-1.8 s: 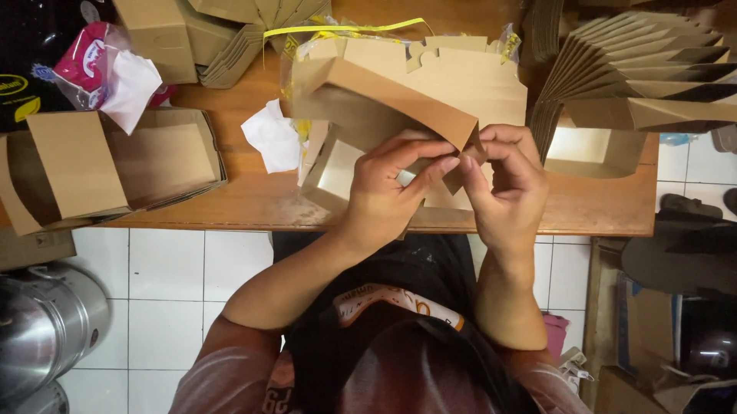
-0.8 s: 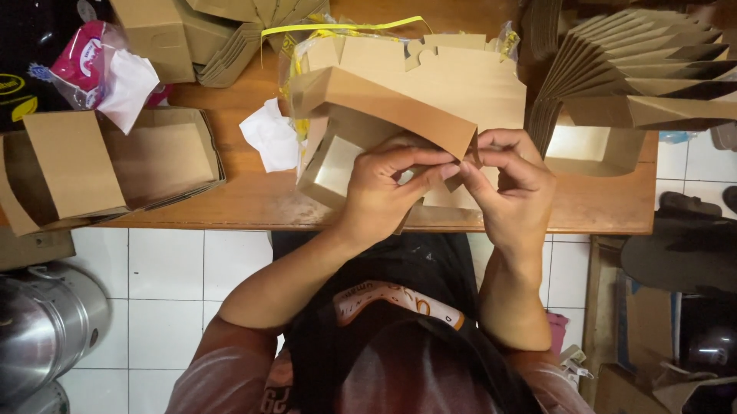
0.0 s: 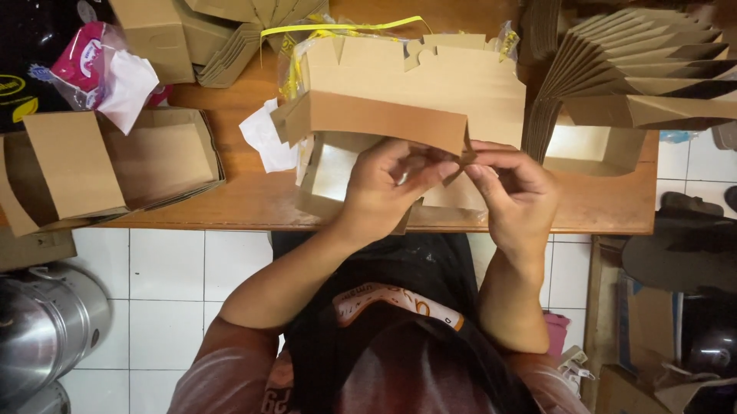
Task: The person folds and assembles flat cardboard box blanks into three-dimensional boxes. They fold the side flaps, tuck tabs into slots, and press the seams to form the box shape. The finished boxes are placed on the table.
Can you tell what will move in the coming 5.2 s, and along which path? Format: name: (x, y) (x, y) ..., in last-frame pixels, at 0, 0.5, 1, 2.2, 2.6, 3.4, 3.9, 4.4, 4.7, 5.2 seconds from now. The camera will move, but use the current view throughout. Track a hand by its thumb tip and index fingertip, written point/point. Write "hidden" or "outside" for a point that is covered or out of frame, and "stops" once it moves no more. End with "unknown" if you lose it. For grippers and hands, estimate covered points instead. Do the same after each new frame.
brown cardboard box with lid: (378, 149) (388, 137) (459, 142) (482, 156) (479, 159) (472, 158) (473, 159) (476, 158) (480, 153) (473, 156)
left hand: (453, 169)/(449, 151) (442, 163)/(459, 137) (403, 141)/(372, 108) (424, 162)/(419, 138) (414, 160)/(417, 148) (419, 168)/(416, 157) (413, 163)/(411, 155) (426, 164)/(413, 154) (421, 157)/(409, 152) (419, 160)/(410, 153)
right hand: (469, 169)/(474, 160) (454, 163)/(477, 154) (548, 140)/(545, 148) (454, 146)/(441, 154) (442, 165)/(459, 167) (433, 168)/(449, 160) (437, 169)/(448, 166) (436, 162)/(448, 159) (433, 162)/(442, 161) (429, 163)/(441, 165)

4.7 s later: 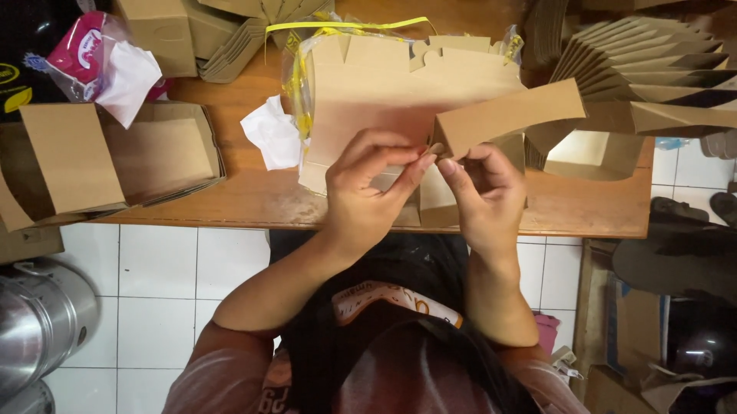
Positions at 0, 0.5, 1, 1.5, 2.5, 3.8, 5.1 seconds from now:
brown cardboard box with lid: (489, 153) (483, 156) (483, 156) (481, 155) (463, 166) (440, 185) (432, 177)
left hand: (431, 156)/(420, 151) (430, 159)/(421, 152) (430, 158)/(418, 153) (430, 161)/(415, 153) (442, 168)/(431, 128) (396, 137)/(391, 99) (391, 144)/(394, 104)
right hand: (441, 162)/(449, 161) (437, 163)/(449, 165) (447, 154)/(451, 150) (442, 159)/(438, 158) (435, 168)/(435, 171) (506, 138)/(521, 119) (486, 137)/(474, 116)

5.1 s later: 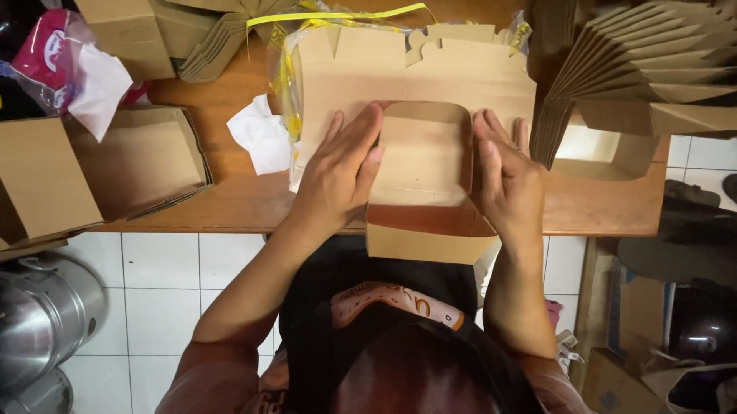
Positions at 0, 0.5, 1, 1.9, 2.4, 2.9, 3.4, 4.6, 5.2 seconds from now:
brown cardboard box with lid: (426, 186) (424, 180) (423, 179) (422, 177) (423, 190) (446, 184) (476, 177) (635, 127) (625, 125)
left hand: (382, 152)/(384, 109) (388, 154)/(396, 114) (389, 155)/(381, 119) (391, 142)/(403, 91) (384, 155)/(374, 128) (393, 176)/(389, 154) (418, 158)/(410, 131) (572, 147)/(587, 96) (557, 151)/(579, 108)
right hand: (484, 143)/(472, 120) (468, 158)/(452, 122) (466, 153)/(463, 119) (444, 131)/(444, 94) (460, 132)/(471, 106) (504, 185)/(517, 171) (529, 179)/(542, 169) (673, 182)/outside (642, 153)/(682, 125)

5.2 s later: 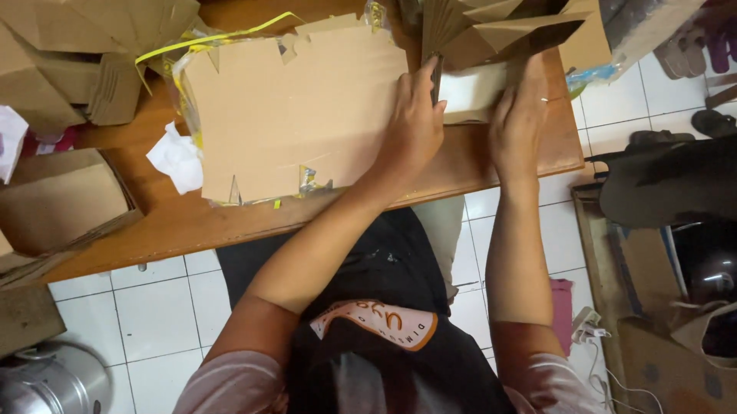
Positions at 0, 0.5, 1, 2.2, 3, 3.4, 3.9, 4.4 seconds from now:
flat die-cut cardboard box blank: (302, 115) (302, 115) (302, 115) (302, 115) (303, 110) (307, 102) stops
left hand: (440, 106)/(437, 61) (310, 164)/(319, 132) (249, 181)/(236, 146) (241, 183)/(232, 154) (242, 176)/(232, 147) (266, 198)/(256, 164) (257, 198)/(253, 162) (243, 179)/(248, 162)
right hand: (515, 88)/(534, 52) (338, 178)/(329, 157) (278, 184)/(268, 174) (260, 183)/(252, 174) (256, 198)/(247, 170) (280, 190)/(268, 161) (283, 186)/(276, 164) (254, 169)/(246, 158)

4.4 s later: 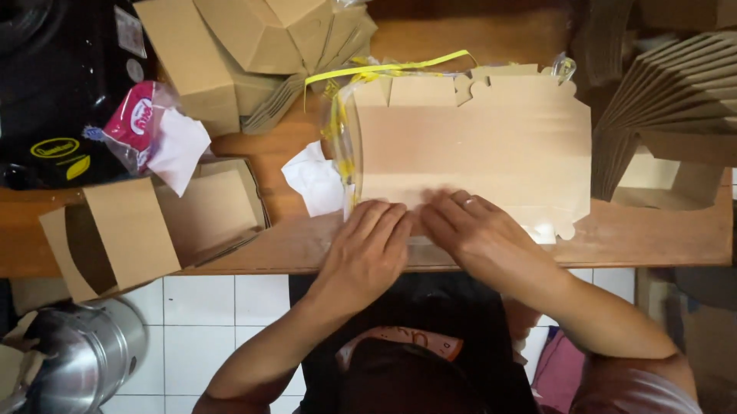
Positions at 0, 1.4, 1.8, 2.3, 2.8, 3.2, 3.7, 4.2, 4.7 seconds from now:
left hand: (406, 235)/(414, 218) (425, 182)/(442, 145) (441, 175)/(437, 127) (425, 178)/(394, 136) (446, 222)/(411, 152) (444, 221)/(415, 154) (445, 221)/(425, 167) (445, 220)/(412, 146) (455, 209)/(425, 135)
right hand: (423, 229)/(415, 215) (440, 215)/(462, 130) (457, 179)/(460, 125) (429, 127)/(434, 76) (424, 146)/(417, 101) (419, 143)/(422, 90) (444, 117)/(460, 130) (439, 126)/(438, 137) (438, 179)/(432, 141)

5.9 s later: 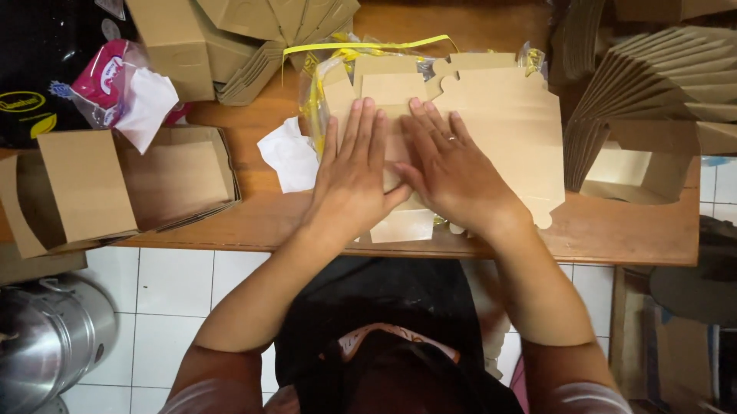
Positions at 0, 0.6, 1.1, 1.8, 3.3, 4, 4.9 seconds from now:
left hand: (410, 179)/(381, 113) (359, 122)/(343, 80) (357, 110)/(343, 69) (372, 141)/(362, 108) (344, 235)/(352, 204) (343, 203)/(334, 215) (345, 232)/(355, 212)
right hand: (397, 168)/(404, 118) (392, 185)/(403, 118) (391, 185)/(401, 115) (382, 164)/(382, 113) (382, 185)/(374, 131) (377, 185)/(371, 134) (376, 188)/(372, 134)

